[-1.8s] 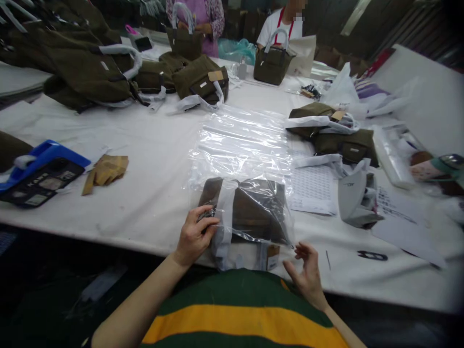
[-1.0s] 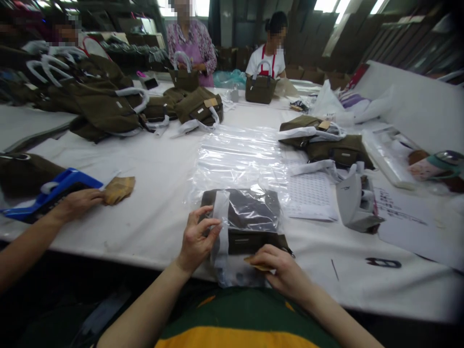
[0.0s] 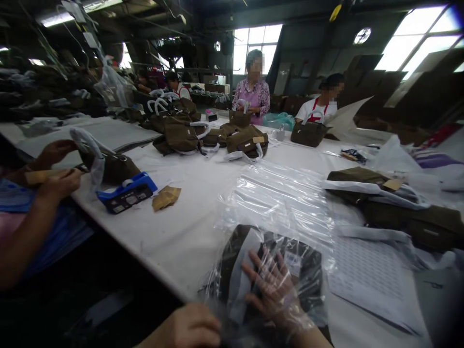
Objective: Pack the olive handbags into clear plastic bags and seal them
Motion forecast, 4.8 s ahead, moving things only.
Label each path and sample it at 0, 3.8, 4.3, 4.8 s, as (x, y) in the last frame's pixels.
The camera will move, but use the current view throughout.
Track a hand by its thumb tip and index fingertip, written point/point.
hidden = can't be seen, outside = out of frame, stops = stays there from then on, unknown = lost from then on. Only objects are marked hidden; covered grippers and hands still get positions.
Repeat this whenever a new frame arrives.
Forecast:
olive handbag with wrapped handles: (270, 276) (309, 273) (303, 260) (288, 245)
clear plastic bag: (262, 282) (319, 245) (307, 235) (295, 221)
left hand: outside/(230, 334) (225, 166)/(230, 167) (230, 163)/(233, 167) (224, 148)/(217, 155)

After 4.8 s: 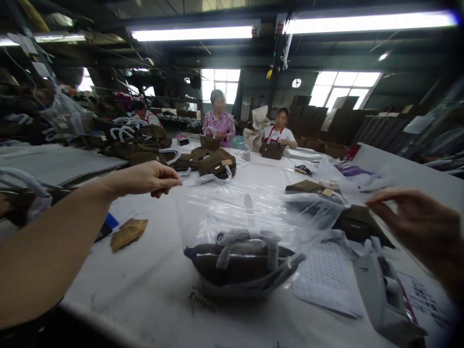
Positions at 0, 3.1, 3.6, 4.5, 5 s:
olive handbag with wrapped handles: (243, 266) (273, 259) (275, 250) (226, 257) (210, 264)
clear plastic bag: (248, 242) (274, 258) (275, 248) (224, 254) (207, 264)
right hand: (356, 207)/(354, 203) (251, 243)/(256, 238) (251, 223)/(250, 210) (251, 219)/(238, 179) (236, 214)/(240, 214)

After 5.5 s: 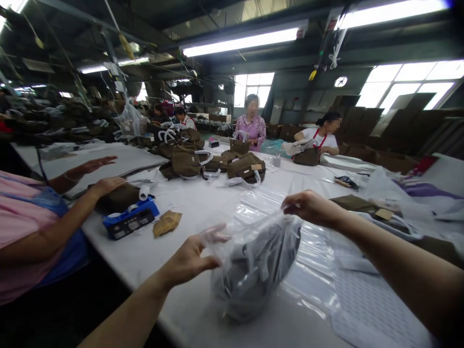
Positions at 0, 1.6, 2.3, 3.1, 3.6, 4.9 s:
olive handbag with wrapped handles: (257, 263) (277, 285) (282, 286) (293, 277) (291, 270) (291, 270)
clear plastic bag: (255, 263) (281, 318) (281, 308) (296, 296) (298, 283) (298, 283)
left hand: (217, 256)/(224, 227) (302, 332)/(310, 307) (253, 240)/(251, 232) (323, 257)/(323, 252) outside unknown

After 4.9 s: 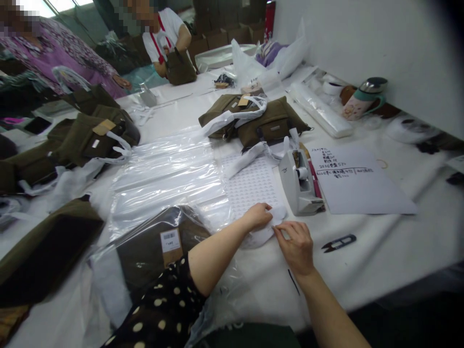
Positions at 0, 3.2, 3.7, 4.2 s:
olive handbag with wrapped handles: (152, 259) (116, 314) (51, 264) (162, 255)
clear plastic bag: (158, 271) (102, 302) (19, 266) (174, 280)
right hand: (276, 228)/(277, 230) (162, 275)/(182, 234) unknown

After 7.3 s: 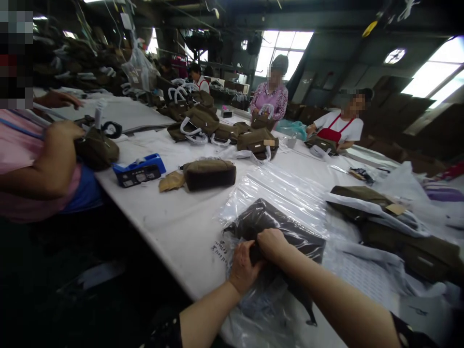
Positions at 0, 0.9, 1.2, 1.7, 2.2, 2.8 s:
olive handbag with wrapped handles: (276, 246) (283, 246) (284, 257) (268, 252) (258, 243) (260, 240)
clear plastic bag: (270, 266) (276, 260) (274, 271) (261, 264) (252, 256) (256, 252)
left hand: (261, 259)/(255, 243) (244, 344)/(257, 320) (225, 299)/(228, 309) (254, 306)/(258, 280) (248, 284)/(253, 262) (247, 279)/(251, 258)

